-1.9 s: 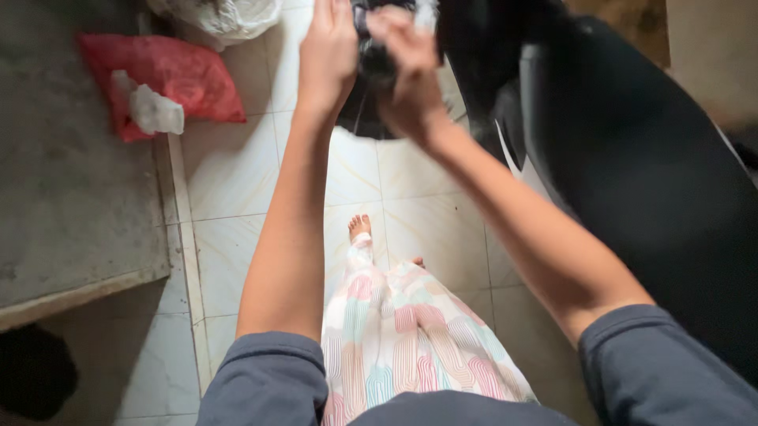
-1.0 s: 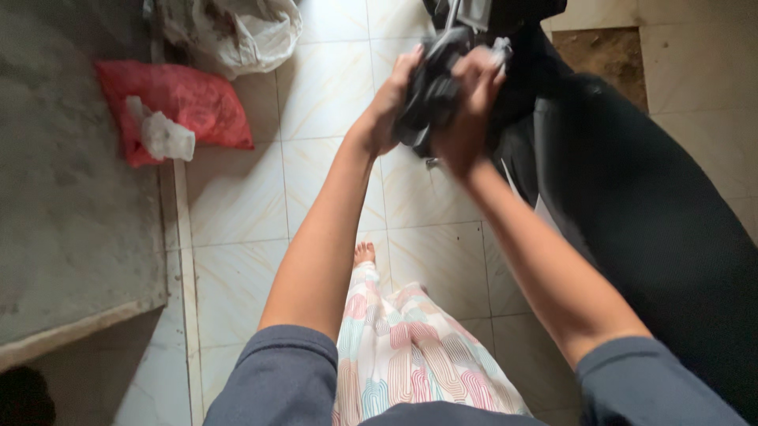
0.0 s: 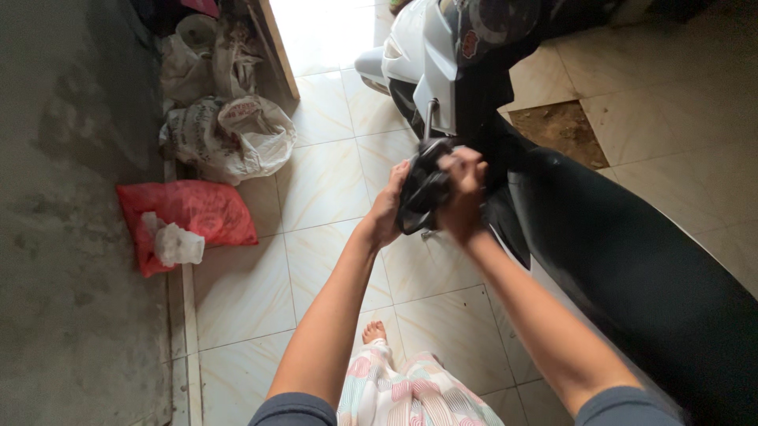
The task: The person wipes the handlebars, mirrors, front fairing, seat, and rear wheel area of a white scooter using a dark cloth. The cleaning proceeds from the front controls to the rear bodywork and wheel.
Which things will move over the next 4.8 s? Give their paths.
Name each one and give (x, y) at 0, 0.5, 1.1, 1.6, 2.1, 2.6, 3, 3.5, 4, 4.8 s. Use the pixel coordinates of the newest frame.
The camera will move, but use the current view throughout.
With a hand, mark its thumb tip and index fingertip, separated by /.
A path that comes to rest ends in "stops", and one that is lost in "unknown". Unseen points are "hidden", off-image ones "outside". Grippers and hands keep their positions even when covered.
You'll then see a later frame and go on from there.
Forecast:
dark plaid cloth: (434, 186) (433, 186) (427, 200) (447, 184) (445, 193) (432, 232) (459, 189) (487, 162) (492, 148) (538, 52)
left hand: (402, 163)/(423, 161) (400, 159)/(423, 156) (400, 157)/(429, 163) (400, 157)/(429, 158) (401, 159)/(425, 156) (401, 157)/(422, 155) (410, 160)/(438, 178) (451, 131)/(446, 152) (440, 161)/(433, 146) (486, 41)/(474, 32)
right hand: (432, 178)/(439, 161) (443, 185)/(436, 160) (431, 203)/(424, 179) (452, 185)/(450, 161) (454, 199)/(451, 172) (439, 237)/(435, 214) (473, 185)/(472, 161) (494, 160)/(487, 134) (512, 145)/(485, 124) (551, 57)/(541, 37)

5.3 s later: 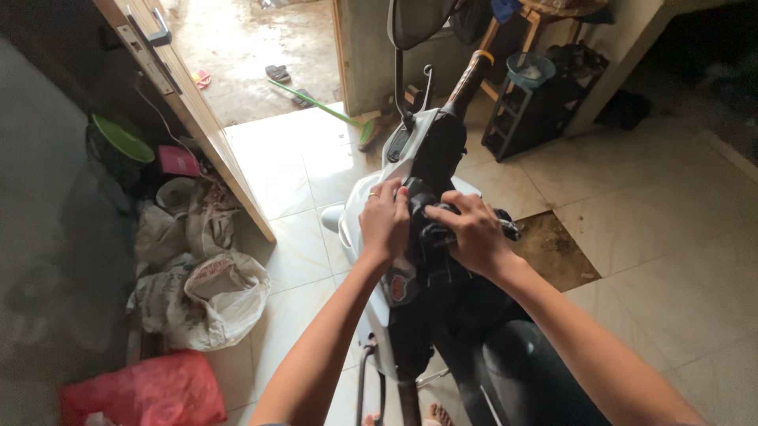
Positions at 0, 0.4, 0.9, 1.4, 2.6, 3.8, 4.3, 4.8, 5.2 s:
dark plaid cloth: (435, 225) (462, 148) (435, 132) (377, 88) (371, 14) (358, 47) (354, 51) (358, 55) (370, 33)
left hand: (401, 189)/(399, 183) (395, 168)/(391, 174) (381, 118)/(373, 109) (329, 68)/(350, 62) (332, 60)/(352, 68) (325, 42)/(335, 40) (321, 42)/(330, 39) (323, 47)/(329, 48) (328, 63)/(334, 62)
right hand: (447, 235)/(428, 211) (464, 152)/(452, 123) (442, 139)/(429, 111) (393, 110)/(370, 68) (386, 20)/outside (367, 63)/(353, 22) (368, 66)/(346, 32) (375, 74)/(359, 37) (377, 30)/outside

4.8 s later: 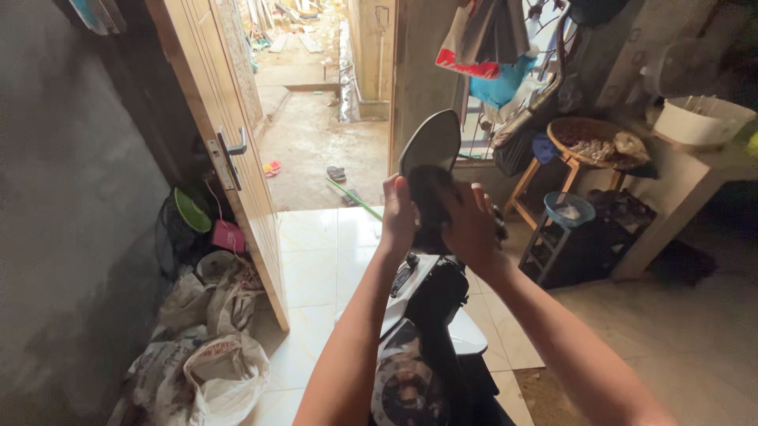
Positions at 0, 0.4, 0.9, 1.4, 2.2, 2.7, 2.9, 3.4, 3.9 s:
dark plaid cloth: (434, 201) (453, 182) (432, 184) (435, 190) (436, 185) (433, 176) (422, 195) (439, 197) (474, 282)
left hand: (401, 183)/(408, 180) (401, 200)/(409, 195) (395, 198)/(403, 197) (414, 206)/(407, 205) (421, 206)/(408, 192) (421, 224)/(417, 205) (419, 231)/(413, 201) (427, 226)/(415, 205) (446, 226)/(418, 209)
right hand: (447, 223)/(439, 186) (461, 181)/(460, 153) (447, 185)/(439, 157) (445, 189)/(436, 159) (455, 191)/(438, 162) (447, 177)/(441, 148) (437, 206)/(424, 175) (454, 204)/(450, 173) (474, 287)/(466, 262)

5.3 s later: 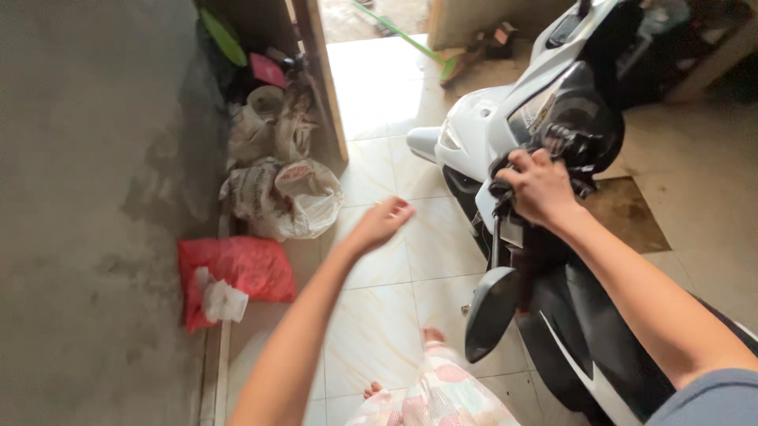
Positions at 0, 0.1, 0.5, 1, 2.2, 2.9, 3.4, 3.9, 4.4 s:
dark plaid cloth: (527, 175) (528, 183) (534, 135) (491, 192) (498, 149) (568, 133) (516, 179) (530, 166) (504, 179)
left hand: (413, 210)/(407, 206) (435, 215)/(431, 211) (457, 180)/(454, 180) (457, 156)/(455, 149) (471, 166)/(473, 166) (495, 146)/(502, 158) (488, 161)/(489, 161) (441, 175)/(443, 173) (446, 160)/(451, 160)
right hand: (515, 190)/(500, 181) (508, 205)/(488, 198) (486, 157)/(490, 159) (480, 205)/(477, 197) (489, 164)/(480, 141) (561, 139)/(552, 109) (491, 181)/(497, 165) (513, 152)/(535, 138) (489, 178)/(510, 155)

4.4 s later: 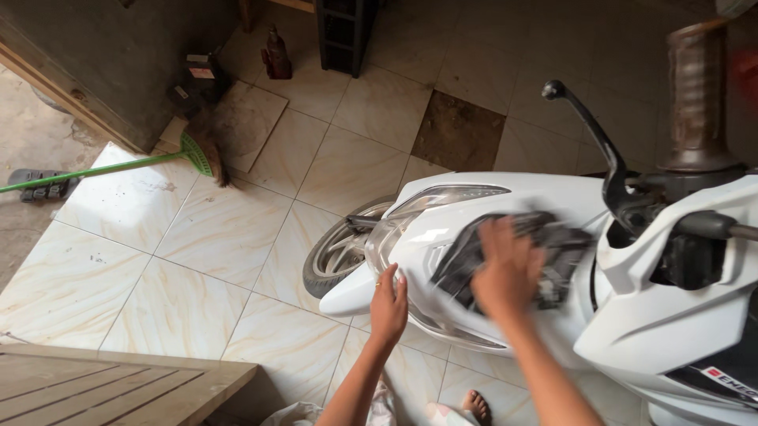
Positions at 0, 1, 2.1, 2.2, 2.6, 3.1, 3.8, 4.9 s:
dark plaid cloth: (512, 260) (486, 219) (603, 258) (619, 310) (625, 305) (587, 293) (578, 392) outside
left hand: (401, 277)/(395, 264) (391, 290)/(385, 279) (466, 308)/(460, 293) (482, 304)/(475, 289) (517, 306)/(509, 292) (508, 324)/(499, 307) (518, 335)/(504, 320) outside
right hand: (486, 267)/(485, 224) (444, 229)/(452, 198) (571, 342)/(561, 313) (611, 360)/(607, 329) (649, 370)/(635, 339) (573, 353)/(579, 331) (570, 407)/(581, 381) outside

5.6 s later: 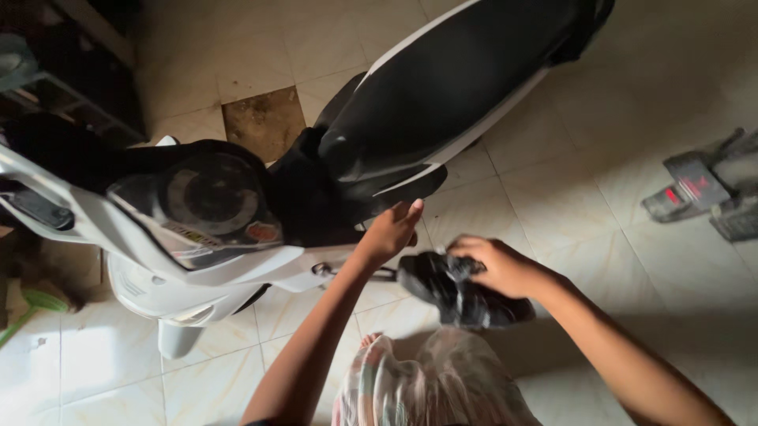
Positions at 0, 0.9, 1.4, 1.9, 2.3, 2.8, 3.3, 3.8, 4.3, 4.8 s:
dark plaid cloth: (459, 290) (442, 143) (409, 121) (441, 97) (480, 86) (406, 133) (498, 104) (459, 76) (511, 82) (453, 84)
left hand: (419, 202)/(411, 231) (408, 121)/(397, 120) (372, 105)/(357, 97) (364, 143)/(341, 130) (360, 148)/(338, 135) (360, 151)/(339, 137) (414, 93)/(394, 83) (436, 97)/(422, 90) (436, 89)/(421, 92) (440, 95)/(423, 93)
right hand: (466, 277)/(447, 257) (438, 126)/(439, 107) (431, 125)/(415, 119) (413, 125)/(431, 96) (467, 102)/(483, 82) (404, 140)/(398, 139) (514, 111)/(505, 92) (465, 75)/(460, 57) (526, 77)/(529, 65) (447, 72)/(452, 58)

